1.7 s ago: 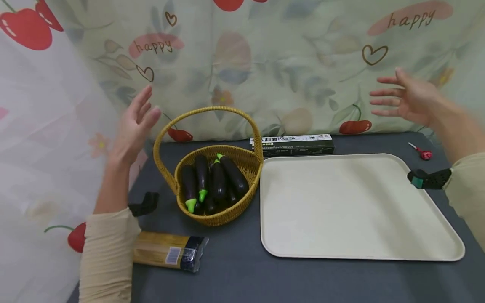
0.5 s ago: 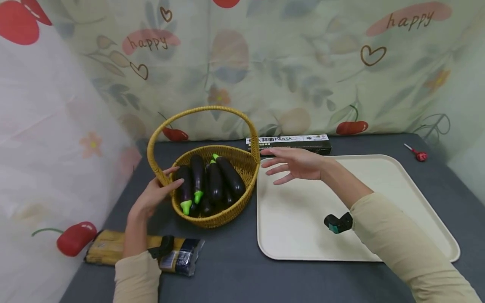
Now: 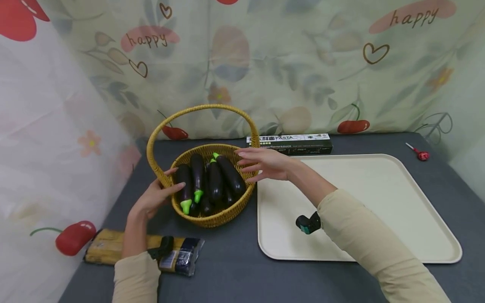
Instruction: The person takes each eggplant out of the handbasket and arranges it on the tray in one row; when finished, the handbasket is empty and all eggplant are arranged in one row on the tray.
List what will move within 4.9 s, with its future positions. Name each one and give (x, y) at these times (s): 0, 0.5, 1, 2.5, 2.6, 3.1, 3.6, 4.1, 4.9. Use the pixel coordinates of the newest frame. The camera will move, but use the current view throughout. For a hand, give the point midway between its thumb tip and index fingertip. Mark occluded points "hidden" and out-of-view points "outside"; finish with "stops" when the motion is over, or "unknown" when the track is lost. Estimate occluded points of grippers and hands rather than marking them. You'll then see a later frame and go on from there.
dark purple eggplant with green stem: (230, 174) (230, 174) (230, 174) (247, 177) (253, 178) (287, 181) (276, 187) (268, 189) (264, 190)
right hand: (240, 153) (232, 155) (228, 161) (244, 167) (250, 169) (283, 173) (275, 177) (268, 180) (267, 179)

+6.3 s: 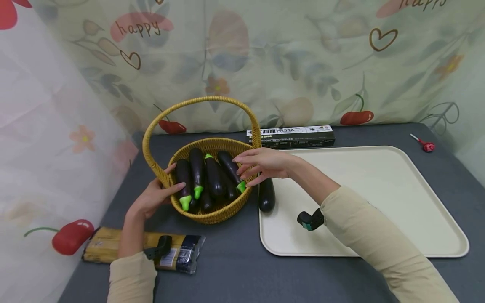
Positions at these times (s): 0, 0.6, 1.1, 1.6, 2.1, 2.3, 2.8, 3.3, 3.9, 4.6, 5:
dark purple eggplant with green stem: (214, 177) (214, 177) (214, 177) (212, 176) (211, 169) (211, 167) (227, 172) (257, 180) (288, 181) (282, 183) (282, 185)
right hand: (238, 161) (223, 164) (214, 165) (212, 169) (213, 163) (214, 162) (232, 166) (259, 175) (288, 176) (281, 177) (281, 180)

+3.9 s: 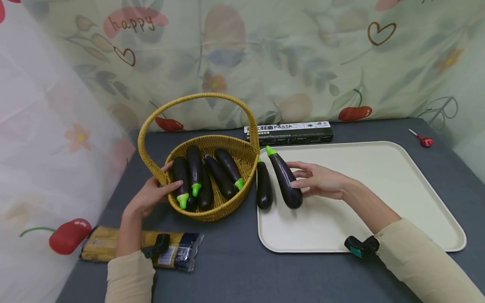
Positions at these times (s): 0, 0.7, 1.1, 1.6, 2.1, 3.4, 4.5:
dark purple eggplant with green stem: (285, 178) (279, 181) (279, 183) (280, 185) (276, 187) stops
right hand: (285, 173) (279, 175) (279, 177) (280, 176) (287, 167) (240, 156) (207, 163)

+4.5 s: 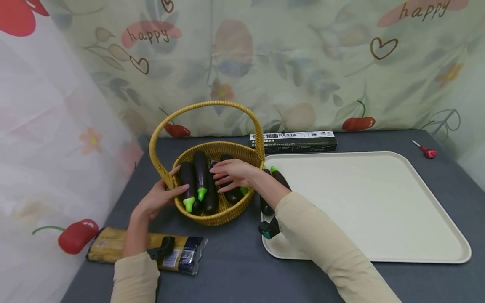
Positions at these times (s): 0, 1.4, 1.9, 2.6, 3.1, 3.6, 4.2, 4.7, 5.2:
dark purple eggplant with green stem: (201, 174) (201, 174) (200, 172) (207, 167) (231, 166) (252, 176) (288, 185) (299, 185) (296, 187)
right hand: (214, 167) (204, 171) (204, 170) (212, 167) (238, 167) (259, 178) (294, 189) (304, 186) (301, 188)

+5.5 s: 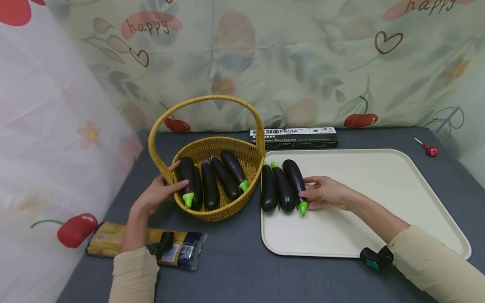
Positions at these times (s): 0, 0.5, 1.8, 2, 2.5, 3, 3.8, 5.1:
dark purple eggplant with green stem: (187, 180) (187, 180) (187, 180) (187, 180) (187, 180) (187, 180) (187, 179) (197, 175)
right hand: (299, 185) (302, 182) (255, 162) (241, 163) (214, 168) (198, 175) (191, 176) (202, 173)

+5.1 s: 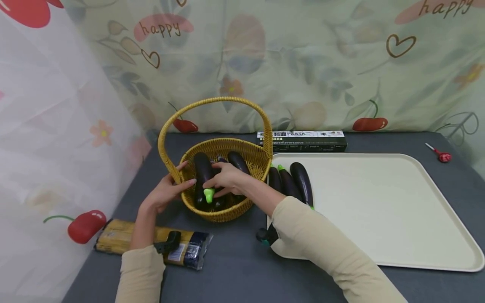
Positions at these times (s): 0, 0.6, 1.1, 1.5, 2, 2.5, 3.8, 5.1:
dark purple eggplant with green stem: (205, 175) (223, 165) (242, 167) (265, 175) (296, 178) (320, 180) (318, 189) (318, 189)
right hand: (209, 173) (229, 165) (249, 168) (272, 176) (302, 180) (324, 182) (322, 184) (267, 163)

